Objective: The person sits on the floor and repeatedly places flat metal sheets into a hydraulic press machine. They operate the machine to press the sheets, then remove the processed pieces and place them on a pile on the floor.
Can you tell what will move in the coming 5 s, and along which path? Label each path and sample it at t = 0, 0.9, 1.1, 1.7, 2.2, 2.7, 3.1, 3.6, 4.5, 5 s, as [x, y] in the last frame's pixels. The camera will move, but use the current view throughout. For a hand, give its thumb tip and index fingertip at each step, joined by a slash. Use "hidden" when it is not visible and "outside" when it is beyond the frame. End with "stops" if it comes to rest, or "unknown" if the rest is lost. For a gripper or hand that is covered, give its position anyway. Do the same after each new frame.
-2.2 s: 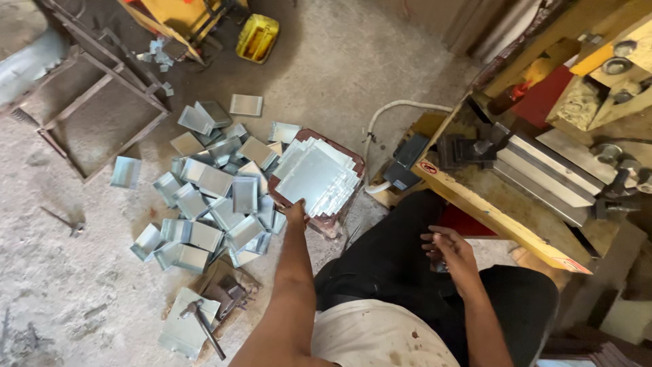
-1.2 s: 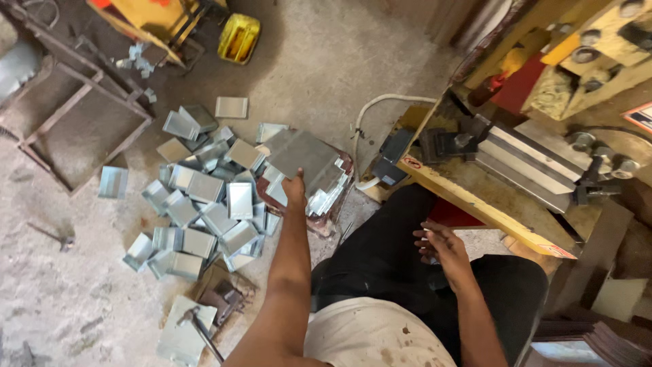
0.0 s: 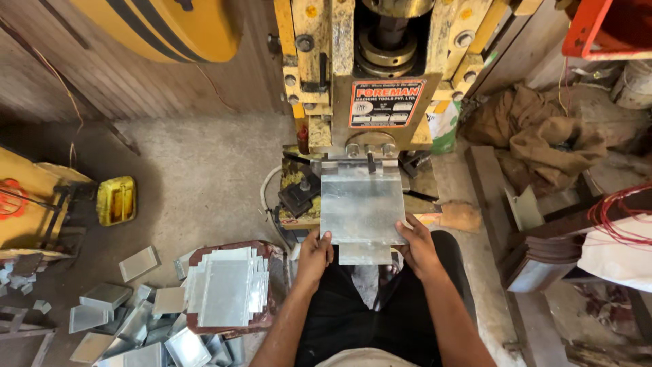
notched metal sheet: [363, 211] [364, 200] [364, 200] [387, 200] [373, 217] [362, 198] [366, 194] [371, 177] [365, 198] [365, 192]
left hand: [330, 234]/[335, 231] [310, 213]/[336, 213] [305, 212]/[334, 213] [327, 225]/[355, 216] [345, 225]/[346, 219] [331, 225]/[330, 215] [323, 217]/[332, 213] [307, 214]/[333, 211] [337, 219]/[340, 212] [359, 252]/[369, 254]
right hand: [398, 225]/[394, 213] [417, 209]/[404, 198] [424, 209]/[405, 201] [401, 232]/[401, 218] [418, 228]/[419, 220] [404, 224]/[403, 208] [420, 215]/[408, 204] [432, 203]/[418, 197] [376, 229]/[369, 228] [378, 222]/[373, 222]

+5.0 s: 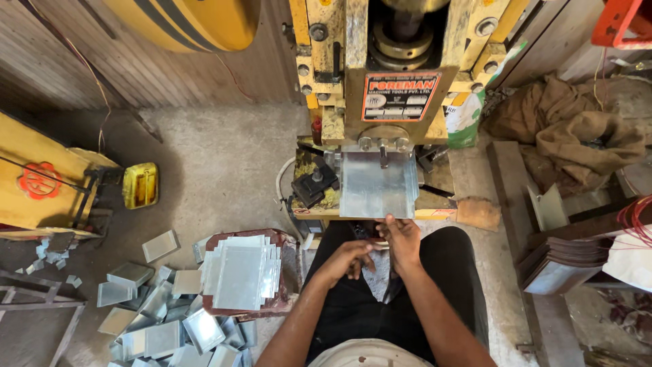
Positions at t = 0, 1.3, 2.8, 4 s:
notched metal sheet: [377, 186] [375, 182] [366, 208] [153, 304]
left hand: [368, 245]/[378, 247] [351, 210]/[336, 189] [317, 224]/[329, 231] [241, 300]/[235, 314]
right hand: [388, 216]/[384, 217] [388, 211]/[411, 184] [399, 223]/[414, 206] [347, 262]/[341, 257]

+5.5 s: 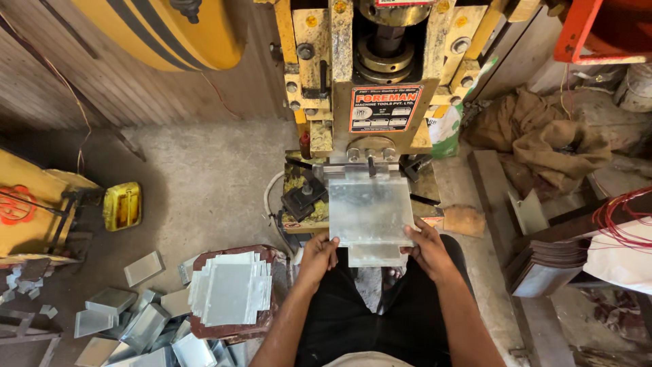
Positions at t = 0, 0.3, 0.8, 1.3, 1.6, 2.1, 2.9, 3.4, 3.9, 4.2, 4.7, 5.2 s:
notched metal sheet: [371, 212] [361, 203] [364, 202] [366, 198] [397, 201] [373, 212] [364, 201] [371, 189] [376, 190] [363, 197] [362, 195] [364, 183]
left hand: [338, 239]/[340, 244] [328, 228]/[333, 224] [311, 218]/[332, 218] [311, 217]/[338, 220] [330, 232]/[353, 217] [338, 231]/[342, 229] [313, 221]/[329, 223] [306, 217]/[335, 216] [345, 220]/[348, 215] [328, 223]/[332, 220] [330, 239]/[345, 238] [371, 205]/[378, 208]
right hand: [406, 229]/[401, 218] [406, 222]/[406, 205] [417, 216]/[404, 206] [420, 194]/[403, 193] [423, 227]/[407, 220] [439, 227]/[434, 221] [430, 215]/[401, 218] [425, 198]/[399, 203] [390, 223]/[389, 217] [373, 233]/[365, 230] [373, 226]/[368, 228] [390, 227]/[381, 229]

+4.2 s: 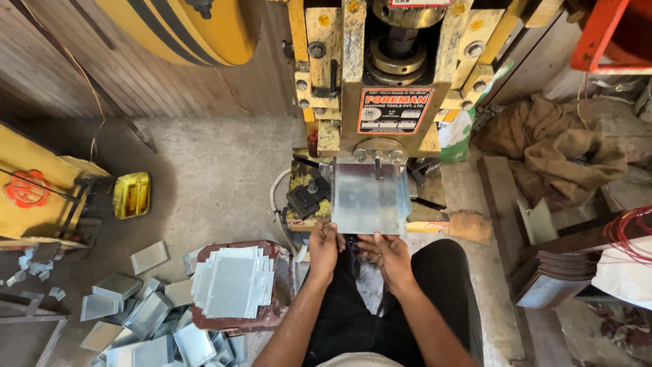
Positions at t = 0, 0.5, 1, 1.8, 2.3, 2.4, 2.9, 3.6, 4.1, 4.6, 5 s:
notched metal sheet: [370, 198] [370, 196] [372, 184] [387, 207] [374, 186] [375, 182] [376, 180] [340, 244] [208, 329] [129, 333] [129, 333]
left hand: [334, 222]/[338, 219] [335, 238]/[351, 238] [378, 206]/[385, 210] [321, 215]/[347, 211] [343, 210]/[334, 189] [344, 211]/[334, 190] [347, 204]/[325, 184] [314, 255]/[310, 260] [219, 342]/[229, 341] [273, 295]/[260, 278] [276, 293]/[271, 281]
right hand: [378, 234]/[371, 231] [379, 227]/[374, 229] [397, 229]/[387, 231] [423, 217]/[428, 201] [398, 210]/[411, 186] [400, 210]/[412, 189] [397, 210]/[420, 184] [373, 253]/[382, 228] [313, 292]/[306, 285] [328, 277]/[323, 272] [340, 274]/[336, 270]

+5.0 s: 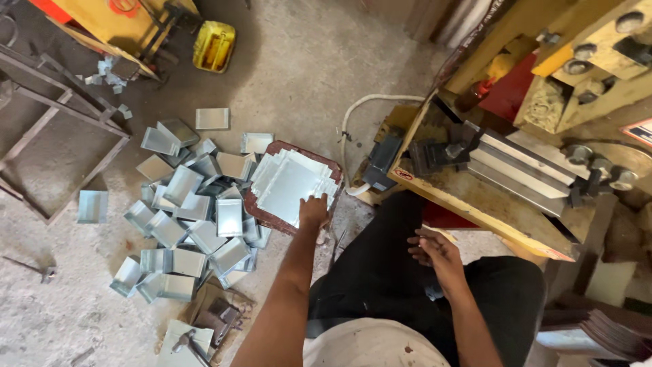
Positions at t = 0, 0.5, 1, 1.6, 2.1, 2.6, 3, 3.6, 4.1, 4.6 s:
notched metal sheet: [292, 188] [290, 191] [288, 193] [445, 184] [494, 206] [501, 193] [506, 184] [502, 185] [502, 176] [513, 197]
left hand: [325, 213]/[324, 199] [326, 212]/[328, 197] [279, 203]/[257, 210] [394, 201]/[410, 188] [427, 180]/[423, 178] [435, 195]/[434, 197] [441, 178]/[445, 180] [429, 166]/[447, 174] [442, 179]/[460, 192] [455, 210]/[479, 212]
right hand: [423, 239]/[416, 232] [419, 239]/[412, 232] [416, 237]/[407, 230] [479, 236]/[442, 232] [513, 246]/[508, 224] [523, 228]/[521, 209] [537, 218]/[537, 201] [557, 218]/[533, 200] [553, 202]/[534, 200] [482, 267]/[472, 255]

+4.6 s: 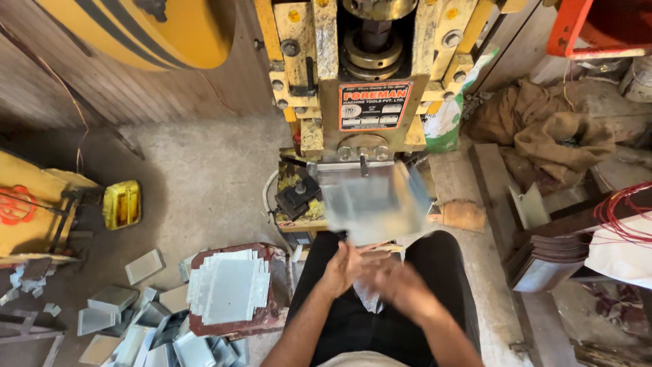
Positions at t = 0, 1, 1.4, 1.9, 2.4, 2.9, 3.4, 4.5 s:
notched metal sheet: [375, 206] [365, 197] [364, 197] [366, 199] [389, 192] [363, 192] [367, 175] [366, 189]
left hand: [342, 239]/[370, 228] [335, 227]/[335, 216] [321, 216]/[333, 220] [307, 218]/[334, 217] [333, 219]/[351, 214] [335, 219]/[333, 205] [354, 241]/[362, 241] [341, 219]/[332, 200]
right hand: [382, 273]/[372, 268] [413, 217]/[402, 214] [423, 209]/[398, 211] [428, 207]/[397, 210] [420, 204]/[413, 198] [374, 223]/[367, 223] [380, 226]/[376, 220] [378, 219]/[402, 196]

